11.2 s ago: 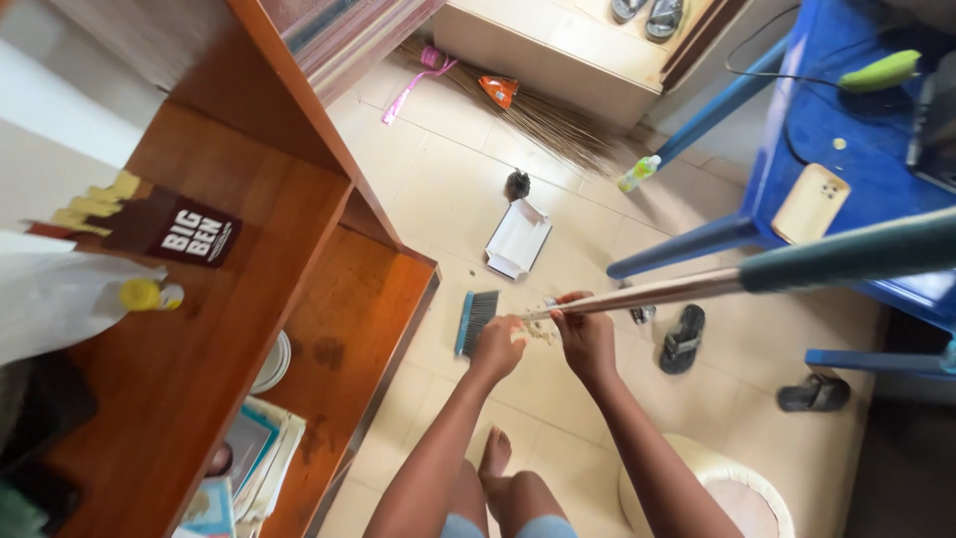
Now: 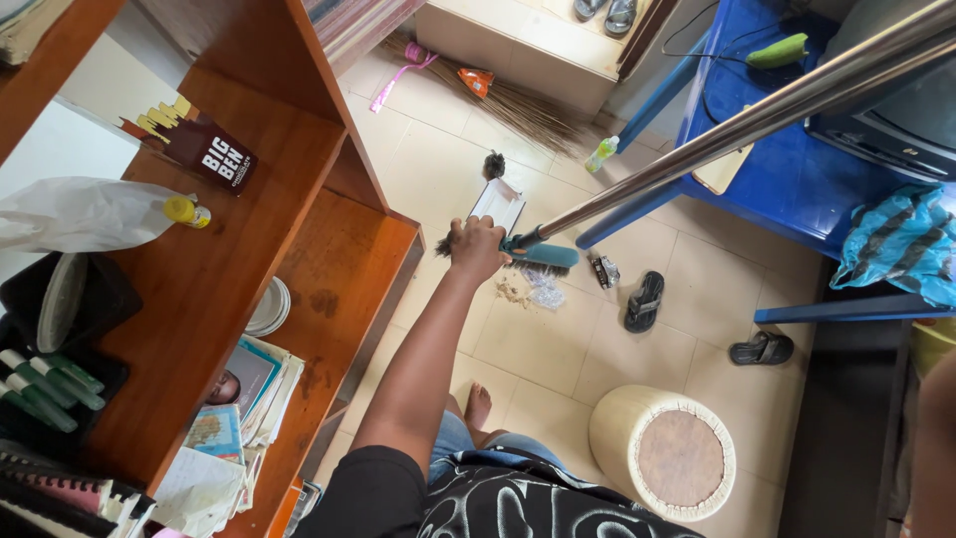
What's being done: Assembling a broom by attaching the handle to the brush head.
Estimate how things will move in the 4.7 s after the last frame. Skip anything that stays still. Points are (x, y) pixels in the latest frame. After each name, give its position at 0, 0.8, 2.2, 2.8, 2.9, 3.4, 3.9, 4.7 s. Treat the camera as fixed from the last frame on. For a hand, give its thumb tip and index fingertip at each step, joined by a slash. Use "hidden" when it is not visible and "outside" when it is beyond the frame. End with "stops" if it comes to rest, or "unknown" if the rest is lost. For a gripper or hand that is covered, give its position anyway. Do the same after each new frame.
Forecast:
metal broom handle with teal grip: (732, 134) (599, 244) (575, 410) (598, 528) outside outside outside outside
teal brush head: (523, 253) (486, 373) hidden hidden hidden hidden hidden outside
left hand: (511, 262)/(502, 240) (601, 260)/(607, 227) (478, 407)/(485, 394) (510, 476)/(516, 468) (516, 494)/(521, 482) (517, 498)/(545, 492) (514, 454)/(524, 449) (548, 531)/(564, 520)
right hand: outside (684, 161)/(653, 174) outside/(681, 486) outside outside outside outside outside

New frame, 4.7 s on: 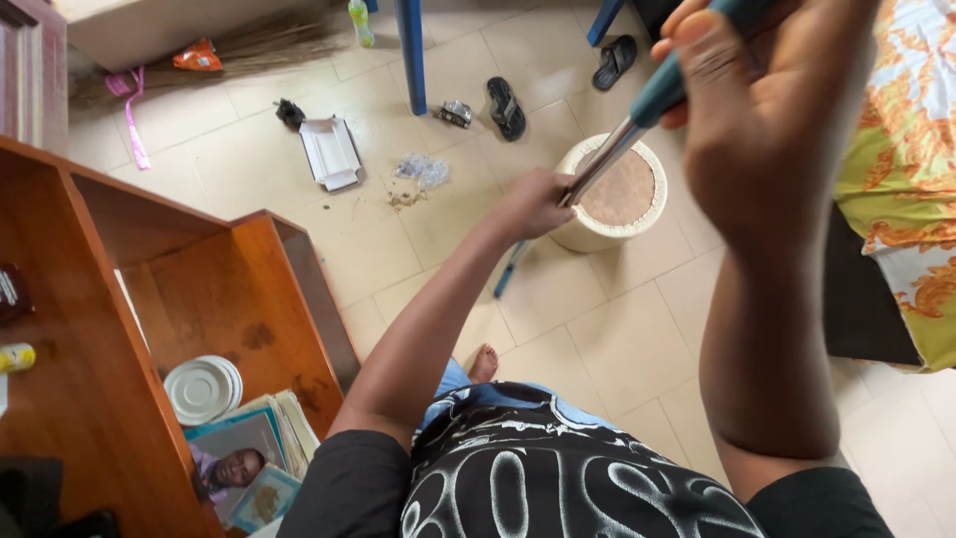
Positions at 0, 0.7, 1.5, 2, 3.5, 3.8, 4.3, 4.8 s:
metal broom handle with teal grip: (612, 149) (525, 70) (482, 32) (495, 33) outside (385, 0) (406, 34) (412, 16)
teal brush head: (508, 272) (427, 184) (407, 167) (393, 155) (324, 128) (341, 157) (396, 189) (430, 231)
crumpled clear plastic wrapper: (423, 170) (423, 170) (381, 123) (415, 148) stops
left hand: (572, 213)/(575, 197) (494, 137)/(504, 127) (442, 100)/(461, 90) (474, 132)/(481, 125) (390, 82)/(387, 67) (392, 100)/(393, 85) (412, 126)/(417, 118) (416, 129)/(414, 120)
right hand: (702, 32)/(741, 12) outside outside outside outside outside outside outside

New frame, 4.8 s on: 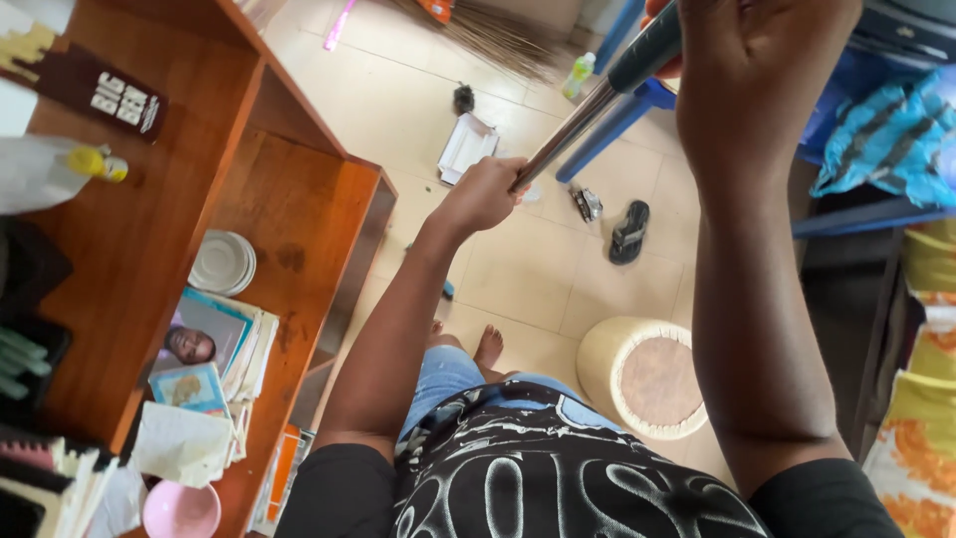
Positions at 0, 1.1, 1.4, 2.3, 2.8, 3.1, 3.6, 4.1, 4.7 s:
metal broom handle with teal grip: (580, 120) (512, 118) (539, 90) (486, 94) (462, 88) (459, 78) (521, 77) (548, 127) (556, 140)
teal brush head: (445, 287) (454, 242) (456, 243) (379, 260) (393, 191) (400, 157) (397, 191) (413, 277) (432, 219)
left hand: (519, 190)/(524, 183) (487, 162)/(497, 163) (498, 152)/(500, 159) (458, 162)/(471, 153) (460, 135)/(462, 135) (462, 123)/(466, 119) (497, 141)/(499, 131) (515, 207)/(518, 190) (531, 179)/(532, 171)
right hand: outside/(669, 4) (526, 33)/(561, 9) unknown

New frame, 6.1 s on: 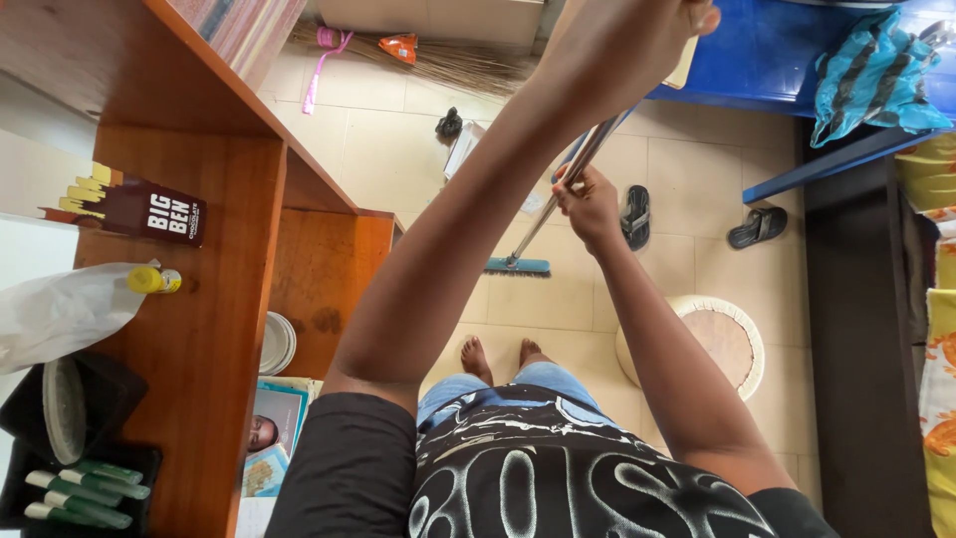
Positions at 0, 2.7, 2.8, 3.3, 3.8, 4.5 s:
metal broom handle with teal grip: (586, 154) (714, 131) (708, 136) (670, 180) (717, 189) (793, 228)
teal brush head: (514, 267) (517, 249) (518, 254) (548, 281) (573, 282) (619, 288)
left hand: (711, 13)/(679, 29) (503, 262)/(496, 235) (504, 262)/(499, 231) (545, 249)/(546, 206) (628, 252)/(639, 207) (652, 268)/(663, 258)
right hand: (555, 187)/(558, 177) outside outside (795, 85)/(764, 95) (733, 156)/(739, 149) (912, 192)/(933, 188)

